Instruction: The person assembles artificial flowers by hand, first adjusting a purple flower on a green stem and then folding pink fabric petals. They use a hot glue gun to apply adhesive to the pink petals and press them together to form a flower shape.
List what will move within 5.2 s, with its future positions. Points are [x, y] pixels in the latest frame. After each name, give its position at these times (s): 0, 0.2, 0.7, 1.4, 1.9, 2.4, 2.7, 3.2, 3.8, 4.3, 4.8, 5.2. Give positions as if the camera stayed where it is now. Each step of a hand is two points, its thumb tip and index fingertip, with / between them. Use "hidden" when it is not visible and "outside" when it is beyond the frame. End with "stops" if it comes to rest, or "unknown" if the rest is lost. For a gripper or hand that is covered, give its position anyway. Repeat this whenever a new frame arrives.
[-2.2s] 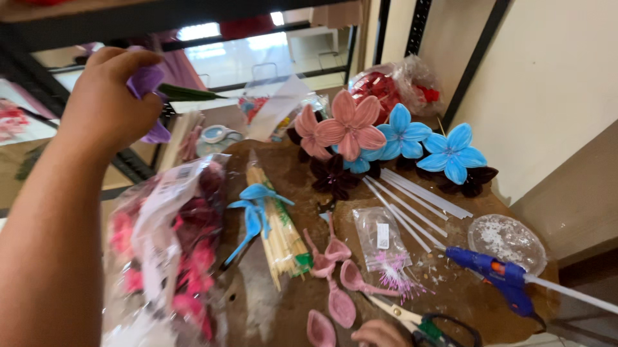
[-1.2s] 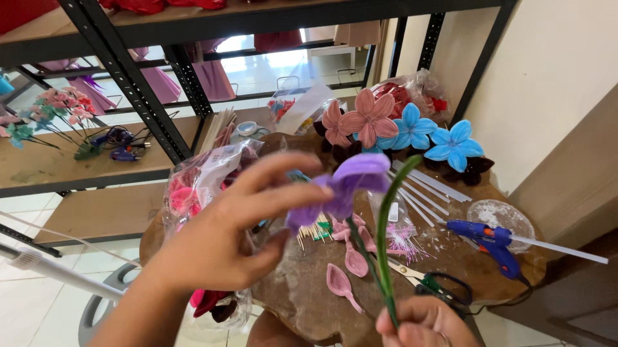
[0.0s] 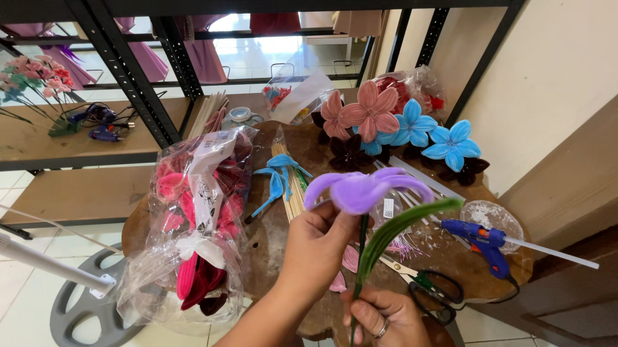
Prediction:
purple flower with green stem: [365, 198] [372, 199] [363, 197] [397, 186] [400, 186] [374, 192] [358, 192] [352, 188] [333, 202] [346, 188] [377, 225] [378, 273]
left hand: [359, 205]/[366, 221] [359, 210]/[369, 200] [354, 215]/[366, 225] [359, 236]/[363, 194] [337, 237]/[343, 207] [372, 216]/[374, 202] [361, 218]/[353, 230] [352, 204]/[367, 205] [338, 229]/[347, 232] [317, 216]/[332, 221] [332, 253]/[338, 237] [356, 270]/[362, 251]
right hand: [354, 304]/[341, 298] [356, 303]/[341, 297] [355, 303]/[348, 294] [371, 296]/[370, 296] [373, 292]/[382, 288] [364, 297]/[376, 292] [359, 296]/[374, 289] [357, 291]/[356, 297] [358, 295]/[350, 288] [374, 294]/[370, 285] [370, 319]/[370, 320] [395, 221]/[394, 225]

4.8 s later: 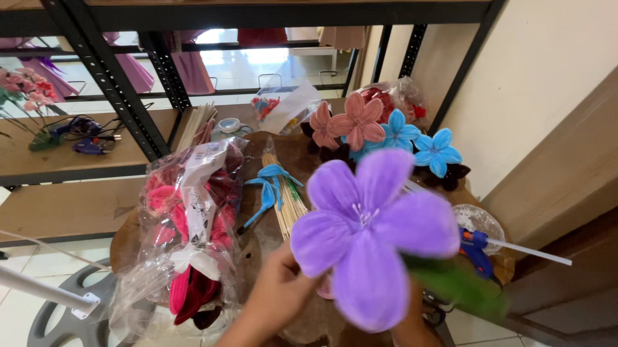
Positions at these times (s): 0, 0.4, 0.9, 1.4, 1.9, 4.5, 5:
purple flower with green stem: [369, 231] [371, 279] [366, 293] [358, 280] [365, 293] [312, 153] [354, 245]
left hand: [327, 261]/[332, 245] [351, 277]/[356, 257] [352, 280]/[361, 256] [325, 283]/[336, 282] [335, 284]/[349, 279] [324, 136]/[327, 135] [375, 214]/[380, 206]
right hand: [365, 325]/[365, 325] [386, 227]/[385, 231] [449, 287]/[394, 252] [421, 303]/[400, 256] [443, 317]/[401, 258] unknown

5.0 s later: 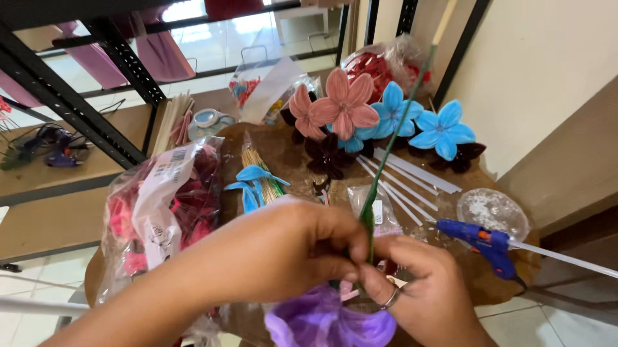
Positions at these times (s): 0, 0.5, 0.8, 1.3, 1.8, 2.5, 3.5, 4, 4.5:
purple flower with green stem: [330, 313] [347, 343] outside [284, 332] outside [265, 140] [385, 179] [417, 197] [393, 201]
left hand: [355, 274]/[361, 263] [369, 294]/[383, 245] [367, 307]/[381, 254] [297, 280]/[315, 218] outside/[342, 307] [321, 288]/[340, 257] [347, 306]/[350, 311] [352, 303]/[360, 309] [344, 310]/[362, 323]
right hand: [360, 269]/[359, 251] [379, 295]/[375, 282] [376, 303]/[371, 295] [393, 310]/[396, 289] [427, 299]/[417, 289] [342, 299]/[328, 275] [370, 265]/[339, 250] [401, 271]/[374, 241] [394, 259]/[397, 240]

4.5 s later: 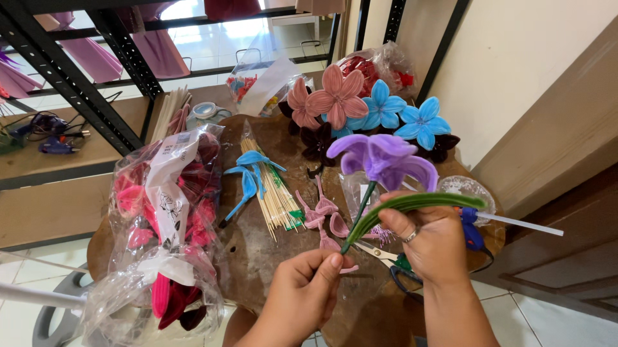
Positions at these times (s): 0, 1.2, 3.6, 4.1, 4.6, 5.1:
purple flower with green stem: [381, 166] [479, 264] [270, 127] stops
left hand: [339, 256]/[354, 269] [336, 299]/[340, 294] [291, 277]/[294, 276] [287, 293]/[293, 282] [317, 284]/[316, 266] [316, 279]/[317, 267]
right hand: [381, 214]/[384, 199] [480, 204]/[466, 197] [279, 87]/[276, 77] [366, 294]/[359, 296] [378, 287]/[375, 277] [338, 306]/[336, 295]

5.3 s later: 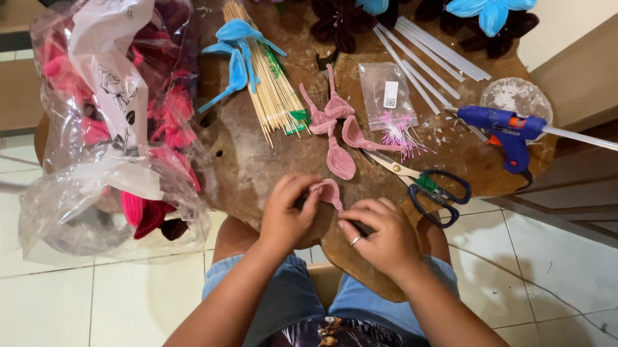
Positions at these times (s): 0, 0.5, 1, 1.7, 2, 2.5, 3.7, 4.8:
pink fabric petal: [328, 192] [361, 195] [375, 215] [373, 218] [385, 205] [399, 198] [377, 180] [397, 227]
pink fabric petal: [340, 161] [340, 161] [340, 161] [340, 161] [340, 161] [340, 161] [366, 220] [403, 226]
left hand: [318, 190]/[322, 177] [364, 216]/[352, 195] [372, 230]/[374, 240] [370, 235]/[373, 246] [374, 228]/[382, 223] [373, 234]/[381, 233] [381, 205]/[373, 180] [394, 237]/[380, 252]
right hand: [342, 221]/[340, 217] [362, 194]/[366, 186] [377, 208]/[375, 189] [377, 210]/[374, 192] [390, 197]/[386, 178] [399, 193]/[400, 181] [386, 179]/[388, 164] [423, 253]/[399, 216]

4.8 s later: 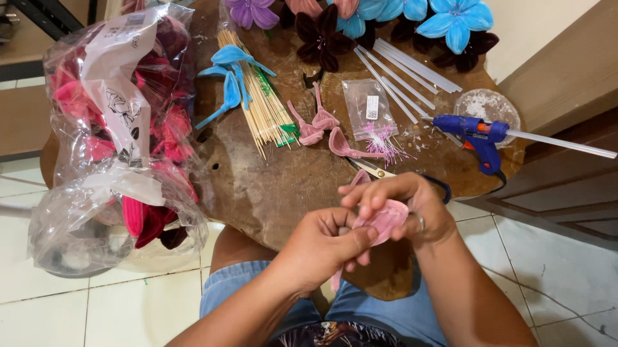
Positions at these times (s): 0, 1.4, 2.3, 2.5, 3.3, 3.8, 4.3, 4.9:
pink fabric petal: [360, 178] [360, 178] [360, 178] [360, 178] [358, 199] [363, 184] [363, 182] [356, 185]
pink fabric petal: [382, 221] [360, 196] [358, 177] [362, 169] [320, 191] [331, 182] [331, 185] [305, 197]
left hand: [375, 232]/[363, 246] [368, 220]/[368, 216] [362, 232]/[377, 228] [365, 246]/[375, 245] [322, 212]/[330, 217] [336, 198]/[341, 206] [346, 205]/[349, 205] [329, 202]/[337, 200]
right hand: [395, 239]/[374, 208] [366, 180]/[359, 168] [358, 163]/[352, 144] [367, 148]/[362, 130] [356, 201]/[360, 189] [357, 186]/[362, 175] [357, 184]/[367, 174] [347, 189]/[361, 172]

